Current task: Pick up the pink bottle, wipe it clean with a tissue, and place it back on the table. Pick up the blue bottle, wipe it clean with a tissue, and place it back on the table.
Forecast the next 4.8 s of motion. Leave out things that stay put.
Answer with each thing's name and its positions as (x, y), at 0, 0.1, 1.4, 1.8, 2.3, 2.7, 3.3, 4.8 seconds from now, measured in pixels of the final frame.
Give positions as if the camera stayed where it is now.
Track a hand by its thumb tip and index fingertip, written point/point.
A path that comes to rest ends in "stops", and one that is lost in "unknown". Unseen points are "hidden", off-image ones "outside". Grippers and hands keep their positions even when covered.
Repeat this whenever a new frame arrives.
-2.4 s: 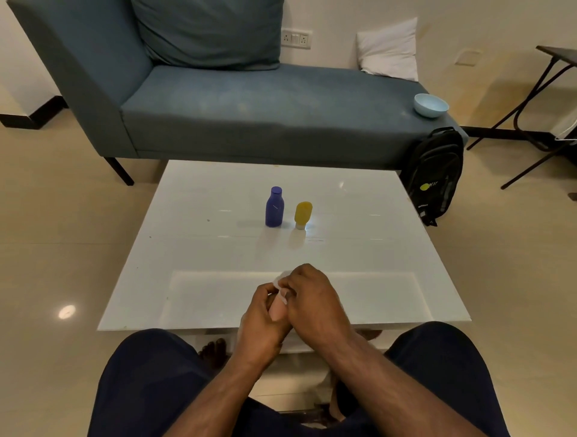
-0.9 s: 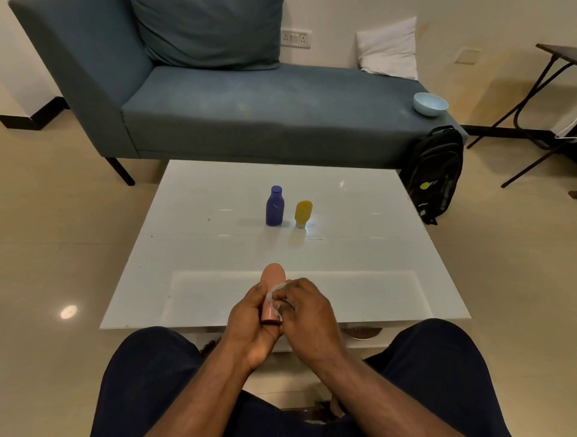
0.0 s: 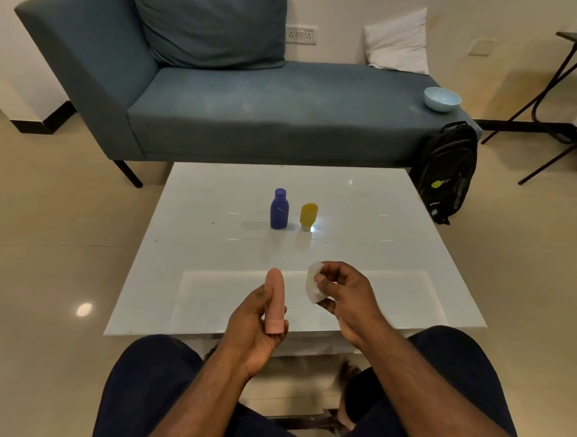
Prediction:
pink bottle: (275, 301) (273, 291) (250, 215) stops
blue bottle: (279, 210) (279, 210) (279, 210) (279, 210) (279, 210) (279, 210) (280, 223) (288, 294)
white tissue: (314, 282) (319, 283) (311, 275) (312, 277) (311, 277) (312, 278) (313, 273) (327, 287)
left hand: (271, 288)/(274, 286) (268, 284)/(264, 276) (249, 214)/(246, 210) (248, 217)/(248, 210) (237, 223)/(236, 204) (282, 197)/(269, 184) (276, 191)/(274, 198) (259, 288)/(300, 288)
right hand: (317, 278)/(317, 269) (323, 279)/(323, 268) (314, 275)/(311, 265) (315, 276)/(312, 267) (314, 275)/(312, 268) (315, 277)/(311, 269) (315, 273)/(313, 265) (334, 282)/(334, 271)

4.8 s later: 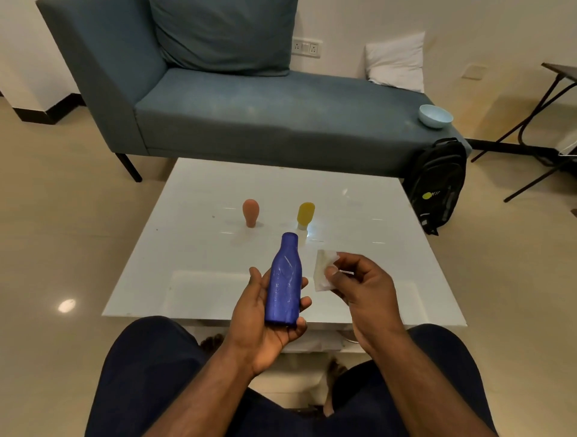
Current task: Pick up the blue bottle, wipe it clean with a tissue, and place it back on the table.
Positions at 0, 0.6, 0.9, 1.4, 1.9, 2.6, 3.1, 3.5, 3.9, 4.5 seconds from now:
white tissue: (324, 270) (301, 247) (302, 254) (306, 236) (286, 258) (289, 266) (293, 251) (284, 259) (287, 269) (291, 260)
left hand: (260, 269)/(298, 272) (261, 269)/(303, 273) (269, 272)/(304, 277) (272, 272)/(304, 275) (266, 270)/(301, 275) stops
right hand: (330, 266)/(331, 255) (307, 252)/(298, 242) (307, 262)/(299, 254) (308, 253)/(300, 243) (294, 276)/(279, 261) (300, 279)/(290, 269) (298, 266)/(290, 249) (289, 278)/(280, 263) (291, 281)/(281, 271) (294, 268)/(289, 259)

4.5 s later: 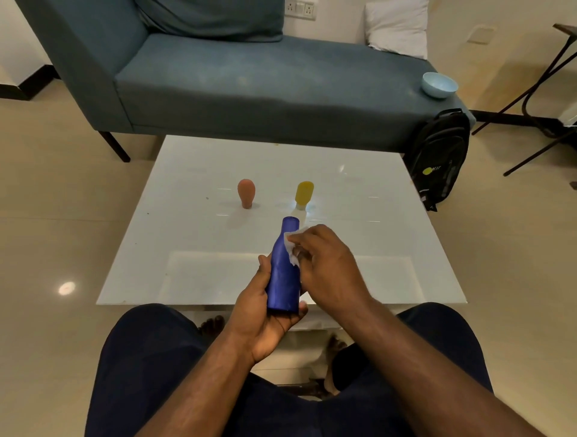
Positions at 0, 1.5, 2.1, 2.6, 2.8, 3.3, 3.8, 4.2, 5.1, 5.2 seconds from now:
blue bottle: (285, 268) (277, 265) (272, 257) (274, 265) (269, 262) (275, 266) (278, 271) (279, 273) (285, 273) (289, 272)
white tissue: (292, 245) (276, 266) (268, 288) (287, 265) (277, 284) (279, 261) (277, 261) (275, 258) (291, 235) (299, 224)
left hand: (265, 259)/(294, 260) (243, 258)/(285, 256) (256, 256)/(287, 261) (262, 256)/(286, 257) (256, 255)/(284, 254) (269, 258)/(293, 258) (257, 254)/(297, 261) (260, 257)/(298, 262) (274, 262)/(299, 265) (276, 263)/(302, 265)
right hand: (295, 254)/(290, 244) (273, 277)/(269, 260) (274, 293)/(265, 282) (288, 266)/(282, 257) (280, 289)/(271, 276) (281, 272)/(272, 260) (279, 280)/(272, 260) (276, 278)/(270, 262) (298, 240)/(291, 238) (306, 236)/(300, 229)

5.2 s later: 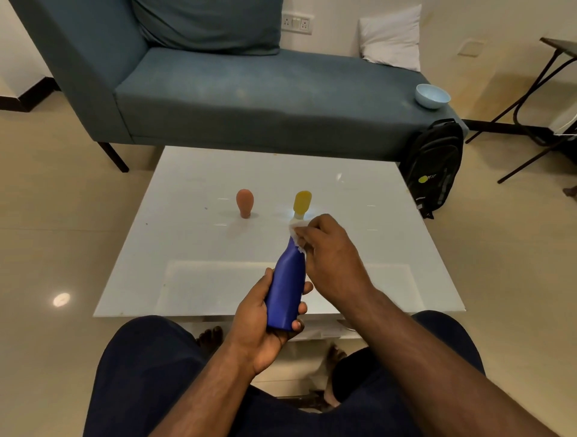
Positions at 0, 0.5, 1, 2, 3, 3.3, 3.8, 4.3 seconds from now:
blue bottle: (288, 282) (283, 281) (281, 278) (283, 294) (282, 285) (275, 288) (277, 283) (279, 287)
white tissue: (298, 234) (286, 249) (278, 259) (277, 268) (283, 255) (271, 276) (277, 276) (283, 268)
left hand: (275, 273)/(301, 275) (272, 271)/(296, 273) (277, 275)/(286, 263) (255, 271)/(292, 277) (258, 266)/(284, 262) (255, 269)/(279, 264) (272, 276)/(276, 264) (277, 277)/(279, 271)
right hand: (304, 246)/(298, 239) (285, 268)/(281, 259) (280, 275)/(275, 260) (283, 303)/(276, 279) (288, 258)/(284, 255) (277, 281)/(270, 266) (278, 282)/(273, 271) (283, 274)/(278, 268)

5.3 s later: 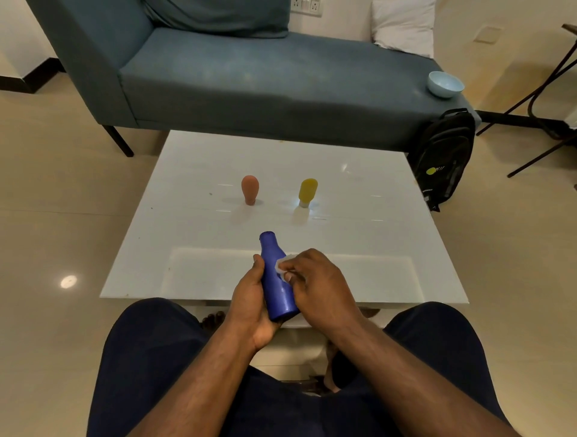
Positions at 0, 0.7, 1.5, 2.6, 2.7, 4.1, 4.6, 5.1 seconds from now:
blue bottle: (276, 278) (253, 272) (255, 277) (257, 276) (260, 272) (286, 275) (293, 289) (294, 289)
white tissue: (283, 266) (266, 290) (277, 283) (277, 283) (266, 290) (273, 286) (297, 253) (299, 243)
left hand: (262, 258)/(289, 264) (242, 258)/(267, 263) (248, 263)/(261, 263) (249, 259)/(268, 261) (249, 260)/(272, 262) (281, 264)/(300, 269) (306, 278)/(299, 253) (309, 280)/(295, 250)
right hand: (286, 278)/(277, 270) (279, 304)/(267, 295) (286, 299)/(278, 290) (286, 298)/(271, 289) (276, 311)/(259, 303) (284, 297)/(273, 291) (303, 261)/(295, 251) (306, 246)/(301, 243)

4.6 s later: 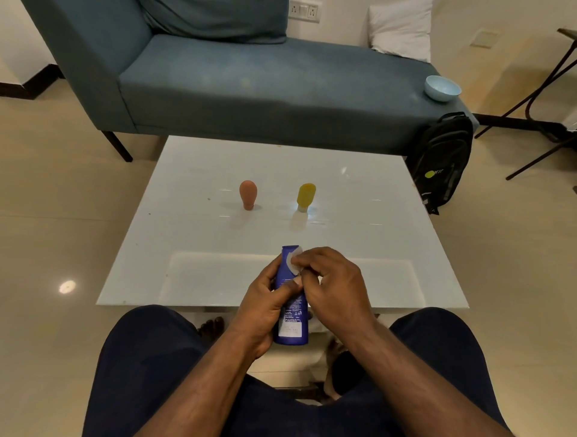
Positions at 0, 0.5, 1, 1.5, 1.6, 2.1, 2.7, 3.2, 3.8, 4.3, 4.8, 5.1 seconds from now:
blue bottle: (291, 296) (293, 296) (294, 288) (291, 284) (289, 287) (290, 285) (292, 285) (291, 286) (288, 295) (285, 297) (281, 290) (283, 289)
white tissue: (295, 260) (297, 250) (312, 249) (300, 250) (291, 254) (302, 248) (302, 248) (305, 247) (293, 245) (291, 247) (284, 272) (288, 261)
left hand: (304, 286)/(297, 260) (307, 287)/(293, 256) (312, 287)/(292, 247) (312, 293)/(297, 252) (310, 293)/(298, 254) (309, 295)/(291, 252) (308, 297)/(292, 251) (308, 293)/(293, 254) (267, 263)/(301, 273) (267, 262)/(301, 271) (261, 261)/(297, 270) (268, 261)/(297, 268)
right hand: (301, 268)/(293, 258) (304, 253)/(299, 250) (314, 258)/(306, 251) (306, 257)/(297, 253) (301, 257)/(292, 254) (307, 249)/(305, 247) (305, 252)/(303, 249) (308, 246)/(308, 243) (295, 255)/(290, 249) (291, 267)/(290, 253) (281, 289)/(279, 281) (293, 263)/(289, 257)

